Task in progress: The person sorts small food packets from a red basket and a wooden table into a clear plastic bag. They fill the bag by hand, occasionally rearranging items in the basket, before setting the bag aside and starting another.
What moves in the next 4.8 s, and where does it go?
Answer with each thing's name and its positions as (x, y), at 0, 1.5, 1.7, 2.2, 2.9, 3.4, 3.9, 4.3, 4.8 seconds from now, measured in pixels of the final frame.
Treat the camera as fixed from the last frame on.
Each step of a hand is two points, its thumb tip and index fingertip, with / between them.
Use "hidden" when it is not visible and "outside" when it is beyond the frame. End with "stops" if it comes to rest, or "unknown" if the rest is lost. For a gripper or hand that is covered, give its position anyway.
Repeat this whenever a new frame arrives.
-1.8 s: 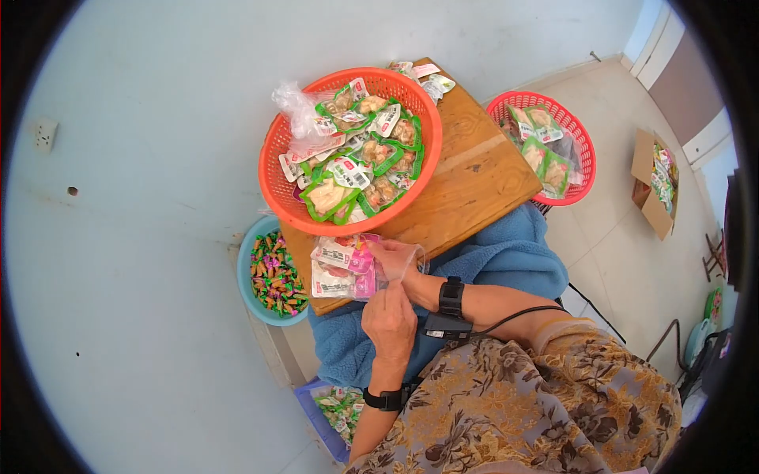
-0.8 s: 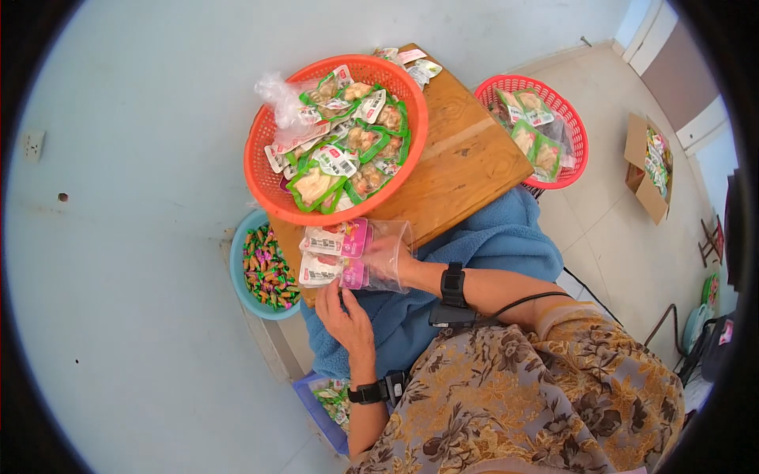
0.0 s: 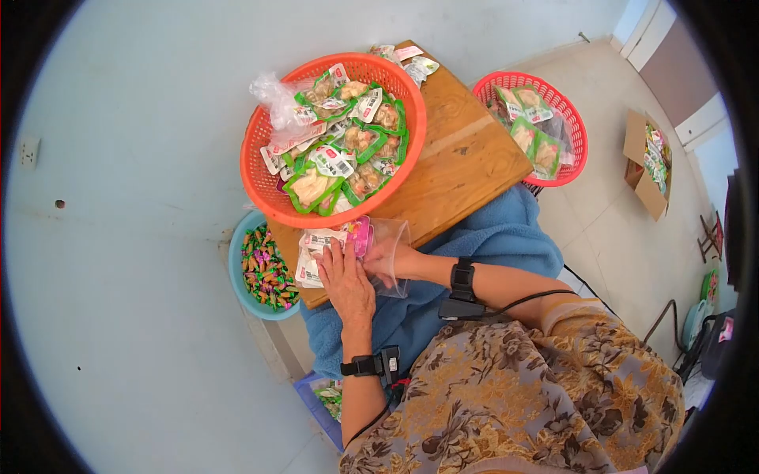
clear zip bag with pink packets: (353, 254) (354, 262) (368, 279) (431, 248) (447, 207) (455, 202) (472, 193) (476, 201) (473, 216)
left hand: (358, 264)/(347, 242) (373, 313)/(373, 308) (323, 326)/(321, 321) (374, 292)/(366, 288) (374, 251)/(371, 242) (397, 248)/(385, 233) (458, 207)/(444, 190) (455, 206)/(448, 202) (459, 213)/(454, 211)
right hand: (366, 268)/(374, 275) (409, 226)/(402, 222) (404, 230)/(403, 226) (482, 204)/(487, 201) (486, 163)/(483, 165) (488, 156)/(484, 159) (486, 163)/(486, 164) (489, 173)/(487, 167) (479, 199)/(476, 192)

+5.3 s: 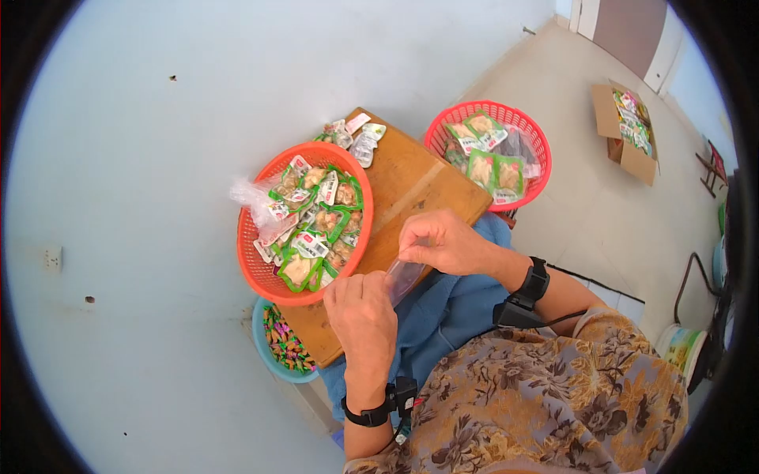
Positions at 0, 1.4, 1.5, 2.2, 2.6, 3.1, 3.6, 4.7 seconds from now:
clear zip bag with pink packets: (402, 278) (414, 271) (416, 268) (417, 272) (439, 299) (456, 325) (450, 329) (482, 132)
left hand: (385, 280)/(380, 281) (400, 279)/(395, 280) (398, 278)/(393, 281) (396, 271)/(390, 275) (407, 272)/(405, 281) (462, 307)/(467, 313) (456, 310)/(467, 314) (446, 317)/(455, 324)
right hand: (404, 258)/(409, 255) (421, 255)/(422, 251) (427, 245)/(427, 242) (431, 286)/(413, 271) (473, 319)/(458, 310) (479, 323)/(464, 310) (475, 331)/(456, 312) (490, 135)/(487, 128)

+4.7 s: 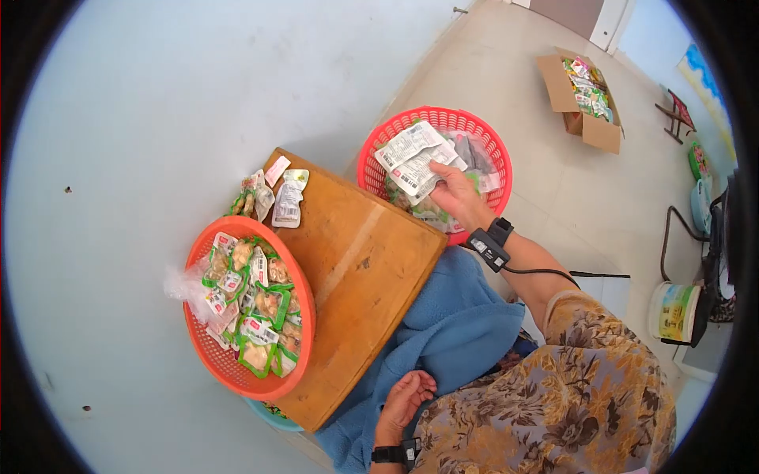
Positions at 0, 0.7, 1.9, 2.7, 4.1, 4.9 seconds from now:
clear zip bag with pink packets: (420, 160) (393, 167) (383, 168) stops
large orange-red basket of packets: (249, 308) (249, 308) (249, 308) (241, 321) (262, 297) (252, 293)
left hand: (415, 375)/(427, 378) (426, 372)/(435, 375) (385, 391)/(394, 388) (329, 417)/(337, 410) (234, 376)/(224, 362) (249, 376)/(235, 371)
right hand: (430, 160)/(426, 148) (409, 194)/(416, 212) (390, 283)/(371, 260) (315, 344)/(293, 340) (312, 279)/(307, 241) (292, 345)/(285, 325)

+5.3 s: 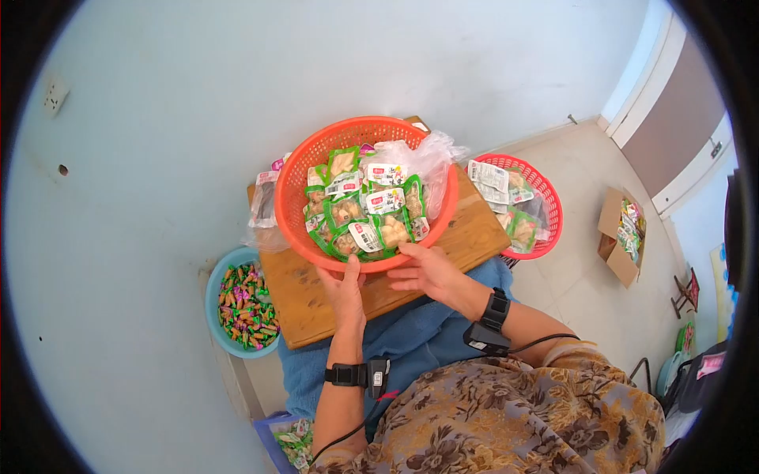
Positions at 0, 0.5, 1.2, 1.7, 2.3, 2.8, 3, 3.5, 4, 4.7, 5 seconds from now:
clear zip bag: hidden (439, 153) (453, 207) (376, 288) (365, 311) (365, 333) (353, 331) (360, 333) (360, 349) (351, 354) (374, 348)
bunch of clear plastic bags: (422, 159) (422, 158) (410, 145) (410, 145) (427, 139) (394, 146) (398, 149) (411, 160) stops
left hand: (353, 257)/(330, 249) (367, 260)/(369, 250) (376, 257)/(380, 249) (357, 308)/(384, 275) (352, 339)/(356, 337) (351, 353)/(359, 346) (344, 349)/(356, 345) (362, 349)/(358, 351) (386, 358)/(370, 356) (378, 361)/(372, 362) (389, 360)/(386, 362)
right hand: (404, 246)/(398, 247) (446, 167)/(463, 147) (484, 198)/(492, 174) (411, 238)/(405, 203) (404, 175)/(407, 140) (402, 165)/(410, 160) (418, 172)/(424, 161) (380, 340)/(375, 338) (382, 317)/(381, 320) (366, 341)/(367, 343) (379, 347)/(379, 348)

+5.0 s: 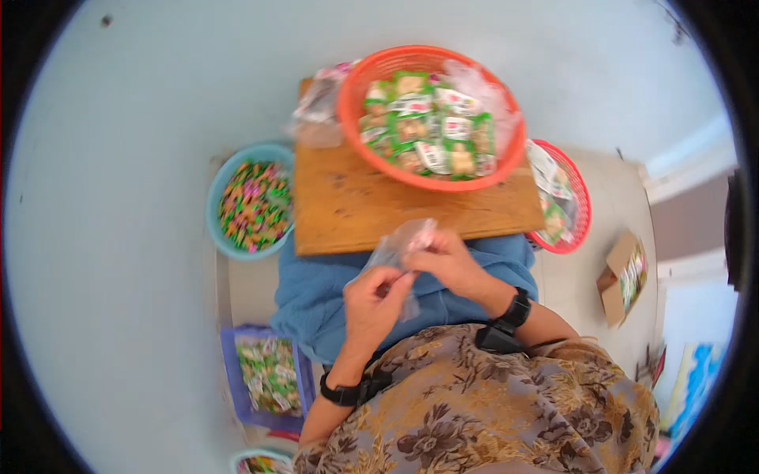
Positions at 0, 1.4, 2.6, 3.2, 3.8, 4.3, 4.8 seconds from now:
clear zip bag: (400, 257) (421, 272) (401, 244) (378, 250) (394, 235) (375, 233) (399, 262)
left hand: (411, 279)/(405, 281) (401, 266)/(404, 271) (413, 279)/(405, 254) (371, 253)/(380, 239) (374, 279)/(373, 260) (404, 269)/(400, 263) (323, 242)/(323, 245)
right hand: (407, 256)/(406, 259) (426, 271)/(433, 270) (420, 250)/(427, 257) (413, 271)/(425, 260) (440, 240)/(441, 236) (429, 247)/(422, 233) (452, 239)/(442, 233)

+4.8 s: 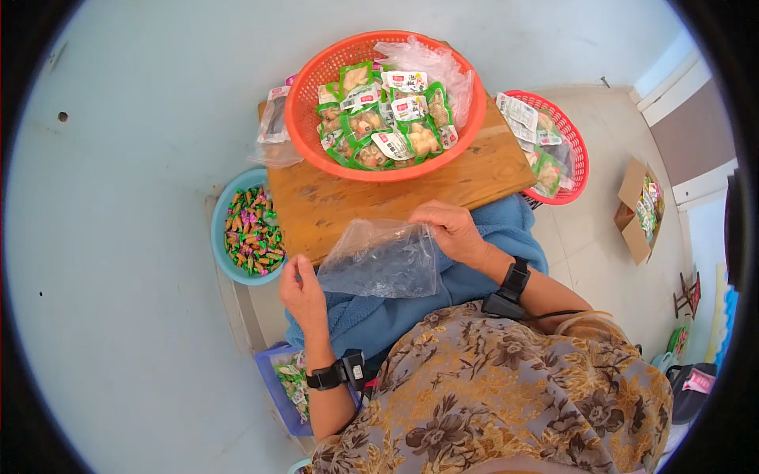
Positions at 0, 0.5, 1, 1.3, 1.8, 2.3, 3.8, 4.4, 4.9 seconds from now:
clear zip bag: (379, 260) (406, 292) (390, 286) (370, 266) (336, 227) (333, 230) (333, 226) (331, 225) (338, 214)
green and white food packet: (416, 127) (416, 127) (416, 127) (416, 127) (416, 127) (416, 127) (427, 220) (411, 220) (383, 228)
left hand: (303, 258)/(306, 261) (333, 251)/(366, 270) (318, 260)/(328, 267) (291, 236)/(297, 244) (376, 251)/(350, 234) (349, 246)/(345, 244) (362, 234)/(357, 234) (366, 236)/(362, 233) (383, 232)/(379, 229)
right hand: (428, 224)/(414, 221) (425, 241)/(421, 246) (434, 231)/(424, 236) (418, 220)/(406, 217) (381, 202)/(377, 199) (378, 215)/(381, 210) (445, 200)/(442, 202) (430, 206)/(418, 208) (401, 226)/(389, 220)

